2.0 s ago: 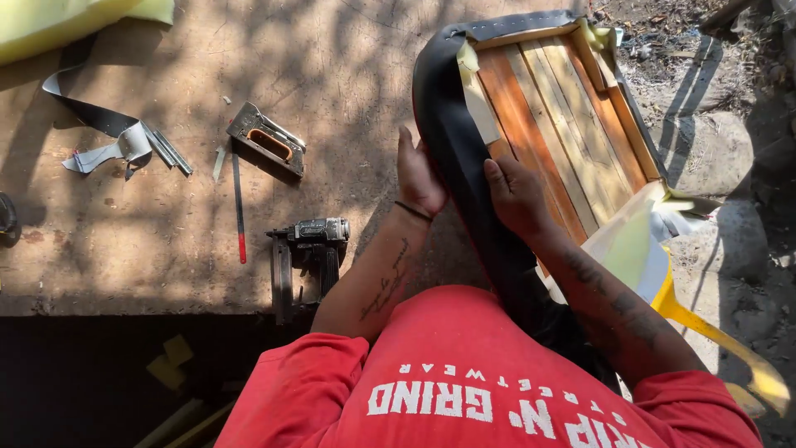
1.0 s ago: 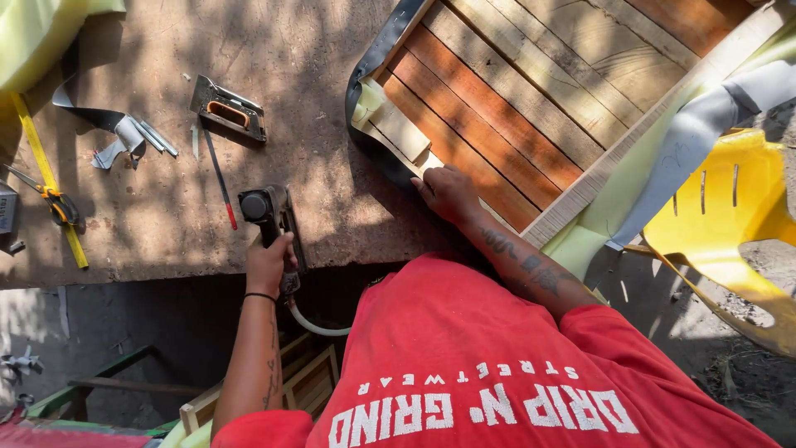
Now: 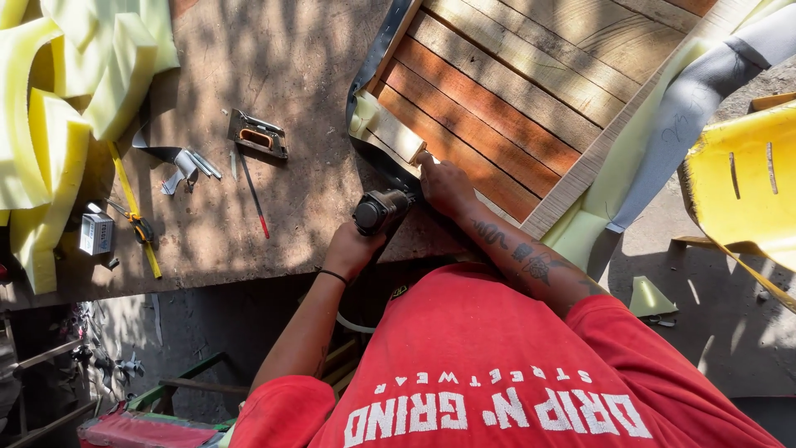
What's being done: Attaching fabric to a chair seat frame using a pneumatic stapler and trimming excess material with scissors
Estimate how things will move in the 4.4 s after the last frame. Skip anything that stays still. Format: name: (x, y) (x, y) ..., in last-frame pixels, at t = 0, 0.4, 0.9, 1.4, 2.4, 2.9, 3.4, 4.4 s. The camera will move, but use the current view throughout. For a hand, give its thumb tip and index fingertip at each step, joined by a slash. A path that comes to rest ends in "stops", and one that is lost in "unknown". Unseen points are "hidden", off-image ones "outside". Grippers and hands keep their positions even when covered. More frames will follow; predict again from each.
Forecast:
wooden chair seat frame with foam and black cover: (529, 81) (528, 74) (531, 81) (532, 90) (519, 88) (488, 90) (506, 86) (518, 92)
pneumatic stapler: (379, 214) (390, 221) (389, 248) (407, 240) (297, 257) (261, 189) (317, 155) (335, 174)
left hand: (386, 228)/(377, 240) (391, 237)/(387, 248) (389, 264)/(384, 276) (407, 251)/(394, 271) (314, 270)/(314, 279) (270, 203)/(270, 212) (319, 170)/(313, 173) (332, 186)/(329, 196)
right hand: (421, 172)/(419, 163) (428, 172)/(425, 163) (444, 228)/(459, 224) (449, 220)/(463, 223) (357, 187)/(378, 166) (366, 159)/(389, 172) (374, 155)/(390, 170) (376, 153)/(393, 163)

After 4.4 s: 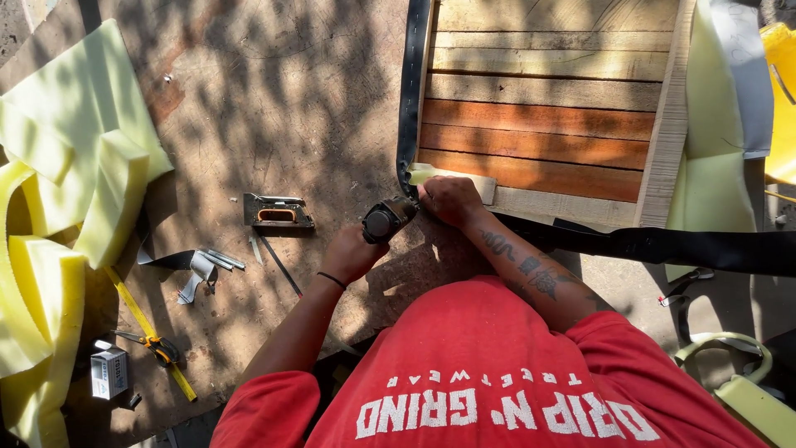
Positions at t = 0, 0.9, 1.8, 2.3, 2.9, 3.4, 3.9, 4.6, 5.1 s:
wooden chair seat frame with foam and black cover: (547, 90) (550, 89) (556, 86) (558, 79) (558, 73) (549, 87) (541, 100) (537, 107) (567, 99)
pneumatic stapler: (388, 220) (405, 243) (428, 254) (443, 256) (465, 262) (373, 295) (359, 286) (362, 291) (529, 310)
left hand: (385, 233)/(380, 246) (407, 257)/(407, 270) (438, 272)/(432, 286) (452, 269)/(445, 290) (480, 280)/(468, 298) (388, 309)/(370, 307) (385, 298)/(356, 283) (388, 304)/(351, 290) (539, 339)/(539, 349)
right hand: (417, 189)/(433, 193) (411, 187)/(427, 190) (411, 189)/(423, 191) (410, 190)/(422, 192) (410, 189)/(424, 192) (608, 189)/(612, 183) (585, 255)/(589, 237) (599, 238)/(593, 225) (578, 245)/(593, 225)

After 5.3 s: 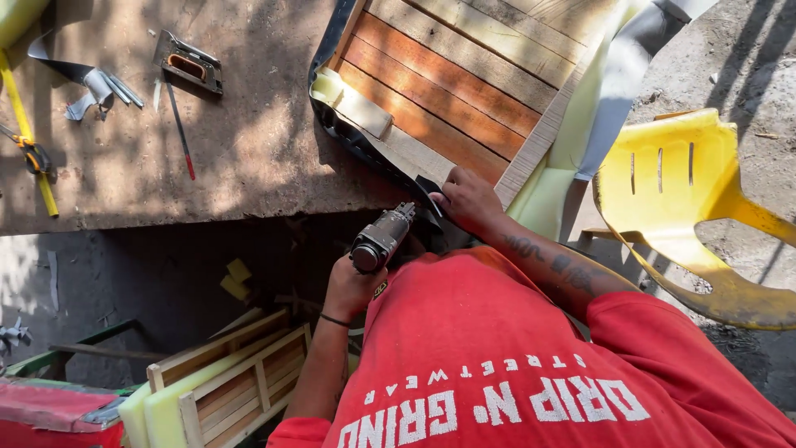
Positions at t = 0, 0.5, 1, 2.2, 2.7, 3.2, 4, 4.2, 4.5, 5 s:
wooden chair seat frame with foam and black cover: (466, 60) (465, 65) (466, 62) (456, 71) (458, 65) (456, 74) (480, 54) stops
pneumatic stapler: (381, 240) (395, 228) (390, 230) (417, 230) (430, 244) (442, 240) (384, 249) (335, 249) (289, 246) (89, 198)
left hand: (378, 267)/(367, 271) (392, 254)/(385, 263) (391, 255)/(381, 264) (415, 257)/(405, 271) (429, 269)/(418, 284) (440, 270)/(430, 282) (391, 273)/(383, 281) (350, 264)/(344, 283) (305, 268)/(295, 286) (98, 218)/(114, 196)
right hand: (433, 194)/(450, 196) (438, 192)/(456, 197) (434, 191)/(453, 195) (438, 191)/(450, 193) (437, 191)/(449, 189) (433, 186)/(444, 186) (611, 140)/(611, 159) (690, 182)/(681, 195) (440, 233)/(423, 215) (160, 235)/(144, 178)

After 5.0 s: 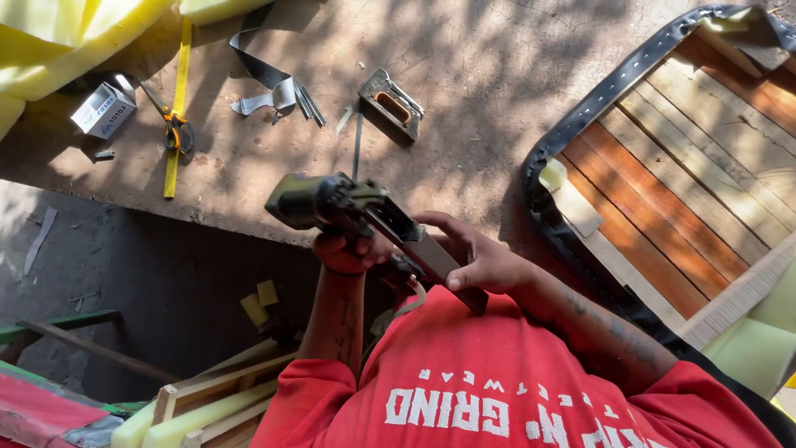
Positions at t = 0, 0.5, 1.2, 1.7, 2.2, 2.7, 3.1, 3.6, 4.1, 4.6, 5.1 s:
wooden chair seat frame with foam and black cover: (684, 187) (684, 187) (684, 187) (684, 187) (684, 187) (684, 187) (684, 187) (669, 181) (652, 197) (681, 209) (695, 218)
pneumatic stapler: (354, 221) (184, 210) (202, 376) (226, 235) (275, 214) (284, 211) (387, 201) (547, 299) (644, 373) (676, 380) (633, 354)
strip of staples: (313, 107) (313, 107) (312, 101) (273, 210) (286, 213) hidden hidden hidden hidden hidden hidden
left hand: (338, 241)/(367, 223) (207, 225)/(180, 222) (232, 381)/(226, 373) (253, 258)/(231, 231) (289, 240)/(289, 228) (296, 237)/(299, 227) (376, 234)/(389, 240) (552, 337)/(537, 342) (639, 401)/(621, 393) (663, 405)/(657, 421) (622, 379)/(623, 398)
right hand: (453, 290)/(419, 217) (398, 191)/(406, 181) (322, 105)/(331, 103) (303, 218)/(300, 201) (319, 228)/(310, 203) (392, 277)/(379, 229) (427, 296)/(425, 251) (647, 339)/(687, 309) (673, 336)/(691, 330) (690, 339)/(696, 329) (683, 336)/(687, 322)

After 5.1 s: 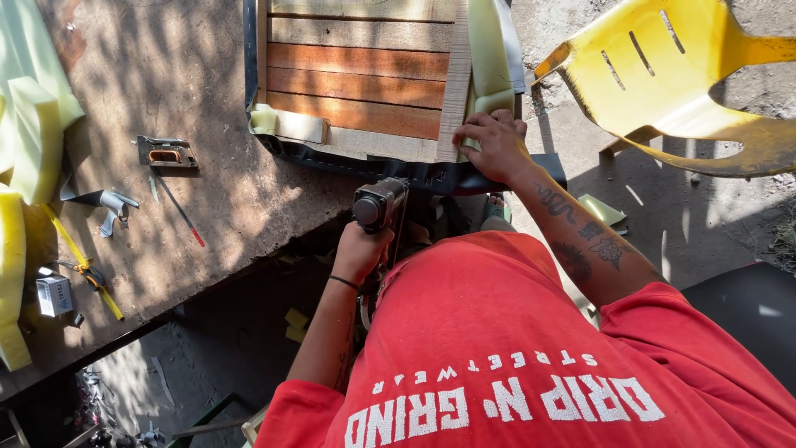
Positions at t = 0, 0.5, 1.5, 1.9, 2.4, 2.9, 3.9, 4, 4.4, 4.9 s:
wooden chair seat frame with foam and black cover: (363, 56) (359, 53) (243, 95) (281, 77) (277, 76) (272, 116) (268, 99) (271, 96) (272, 95) (281, 66)
pneumatic stapler: (379, 209) (350, 216) (208, 229) stops
left hand: (386, 235)/(387, 250) (358, 239)/(359, 258) (232, 237)/(204, 227) (320, 257)/(304, 240) (329, 233)/(306, 229) (297, 245)/(281, 242) (264, 242)/(275, 228) (262, 242)/(274, 228) (260, 233)/(264, 222) (276, 215)/(273, 209)
right hand: (460, 149)/(455, 136) (538, 111)/(552, 88) (273, 258)/(292, 264) (325, 236)/(317, 229) (297, 229)/(270, 242) (301, 228)/(272, 250) (318, 222)/(305, 195) (305, 206)/(309, 191) (293, 193)/(307, 179) (294, 187)/(308, 177)

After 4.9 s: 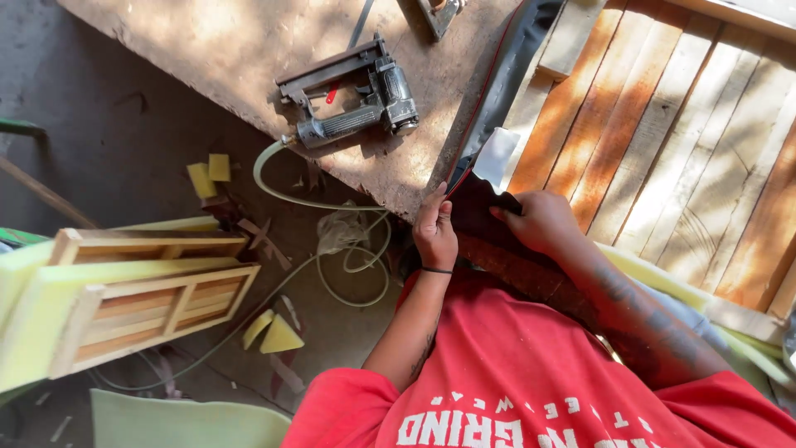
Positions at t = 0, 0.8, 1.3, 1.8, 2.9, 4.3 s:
wooden chair seat frame with foam and black cover: (659, 143) (676, 159) (677, 165) (669, 167) (645, 176) (667, 183)
pneumatic stapler: (351, 100) (351, 100) (365, 104) (400, 221) (413, 221) (448, 261)
left hand: (448, 200)/(449, 188) (453, 200)/(437, 154) (370, 143)/(359, 109) (385, 256)/(377, 267) (395, 253)/(389, 264) (439, 293)/(433, 297)
right hand: (499, 209)/(517, 218) (455, 233)/(457, 187) (446, 229)/(456, 179) (441, 224)/(452, 179) (436, 215)/(451, 173) (490, 193)/(477, 160)

